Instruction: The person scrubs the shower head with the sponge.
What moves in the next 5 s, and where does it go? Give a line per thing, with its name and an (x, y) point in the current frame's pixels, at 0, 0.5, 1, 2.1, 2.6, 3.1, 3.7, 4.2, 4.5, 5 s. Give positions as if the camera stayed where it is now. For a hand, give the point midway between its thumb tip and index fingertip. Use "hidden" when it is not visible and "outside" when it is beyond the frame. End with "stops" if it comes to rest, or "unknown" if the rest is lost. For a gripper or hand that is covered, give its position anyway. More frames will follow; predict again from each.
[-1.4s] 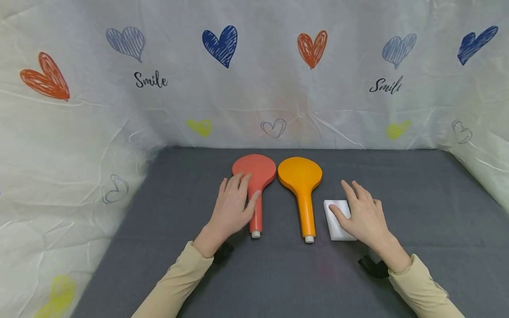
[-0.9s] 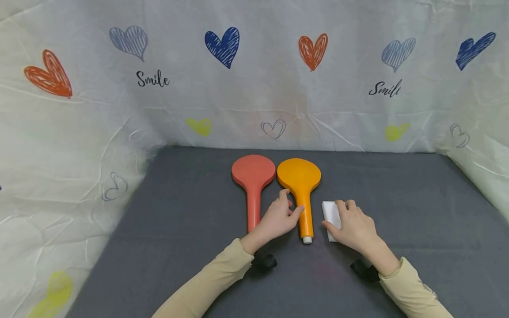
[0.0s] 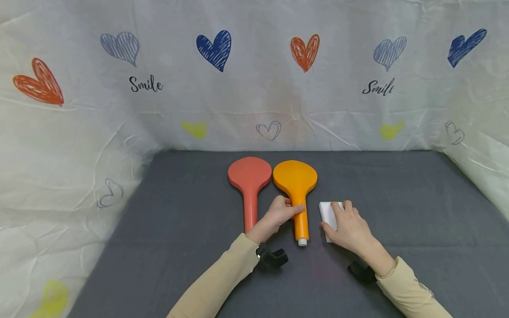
orange shower head: (297, 189) (298, 188) (294, 168) (309, 153) (305, 176) (310, 146) (291, 175) (298, 172) stops
white sponge: (329, 217) (333, 205) (310, 178) (277, 166) (320, 120) (282, 158) (295, 153) (317, 137) (322, 141) (323, 143)
right hand: (311, 212) (315, 204) (295, 191) (269, 175) (300, 135) (273, 170) (283, 167) (299, 150) (303, 155) (304, 158)

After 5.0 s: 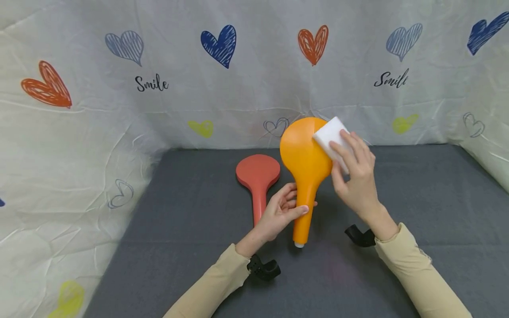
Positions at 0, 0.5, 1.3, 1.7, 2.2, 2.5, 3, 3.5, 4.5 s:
orange shower head: (306, 169) (295, 155) (316, 148) (311, 171) (311, 174) (310, 173) (299, 178) (295, 181) (301, 171)
white sponge: (334, 140) (310, 169) (294, 165) (327, 130) (315, 130) (331, 136) (316, 160) (306, 165) (335, 143)
right hand: (314, 155) (297, 180) (287, 175) (306, 145) (299, 145) (313, 149) (301, 174) (295, 178) (319, 153)

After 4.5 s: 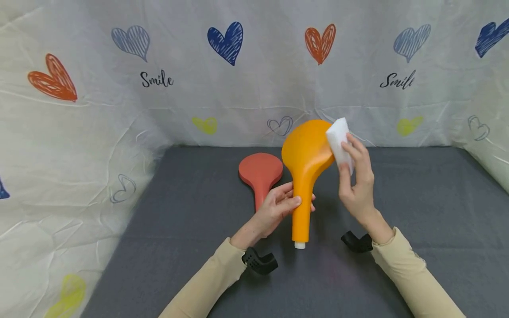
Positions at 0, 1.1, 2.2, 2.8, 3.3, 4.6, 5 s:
orange shower head: (305, 170) (324, 175) (326, 175) (325, 180) (323, 174) (315, 184) (319, 171)
white sponge: (340, 142) (366, 130) (371, 145) (344, 143) (363, 142) (331, 155) (370, 151)
right hand: (324, 152) (353, 135) (356, 145) (335, 151) (348, 145) (309, 169) (351, 152)

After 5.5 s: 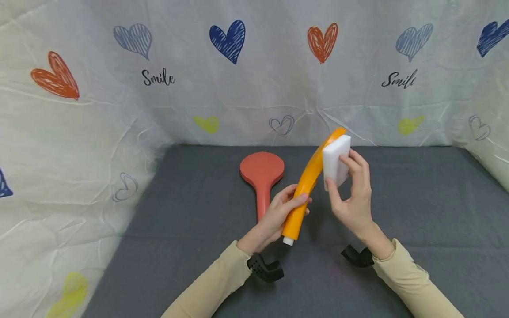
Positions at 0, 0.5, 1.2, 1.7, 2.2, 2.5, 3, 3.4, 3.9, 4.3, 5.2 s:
orange shower head: (312, 173) (321, 180) (322, 184) (314, 175) (320, 178) (314, 187) (323, 182) (321, 145) (310, 165) (311, 159) (299, 164)
white sponge: (336, 159) (351, 143) (335, 152) (332, 162) (355, 144) (320, 163) (351, 144) (318, 171) (292, 203) (299, 182) (301, 196)
left hand: (293, 190) (299, 192) (300, 198) (296, 192) (299, 195) (300, 197) (300, 197) (292, 188) (282, 182) stops
right hand: (317, 166) (330, 152) (318, 162) (318, 170) (331, 153) (308, 170) (330, 154) (302, 182) (283, 214) (286, 196) (290, 208)

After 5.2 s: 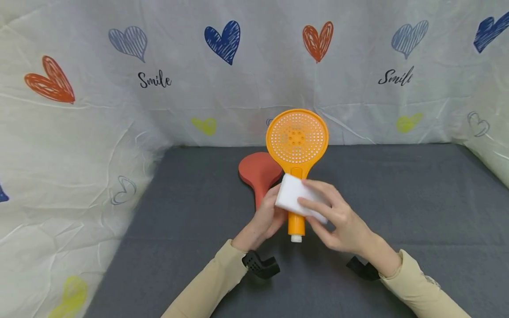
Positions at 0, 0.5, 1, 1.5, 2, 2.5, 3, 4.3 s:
orange shower head: (297, 164) (298, 160) (297, 164) (302, 161) (300, 166) (297, 165) (298, 166) (290, 142)
white sponge: (298, 196) (308, 184) (296, 222) (316, 180) (299, 229) (301, 199) (297, 203) (300, 171)
right hand: (287, 209) (292, 201) (284, 232) (298, 197) (286, 237) (287, 214) (284, 215) (284, 185)

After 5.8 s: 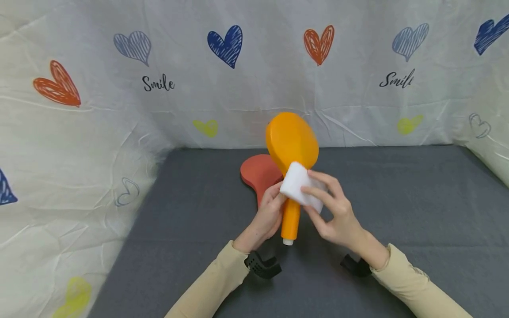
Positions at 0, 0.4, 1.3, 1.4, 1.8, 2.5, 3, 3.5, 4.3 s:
orange shower head: (291, 156) (288, 164) (286, 164) (286, 163) (288, 154) (292, 155) (286, 158) (289, 163) (294, 170)
white sponge: (301, 185) (293, 203) (287, 219) (288, 228) (305, 170) (298, 183) (295, 213) (305, 182) (304, 208)
left hand: (282, 182) (277, 177) (276, 177) (277, 179) (281, 178) (277, 176) (271, 170) (274, 172) (278, 177)
right hand: (286, 199) (281, 215) (277, 226) (277, 233) (288, 187) (283, 197) (281, 219) (288, 191) (288, 215)

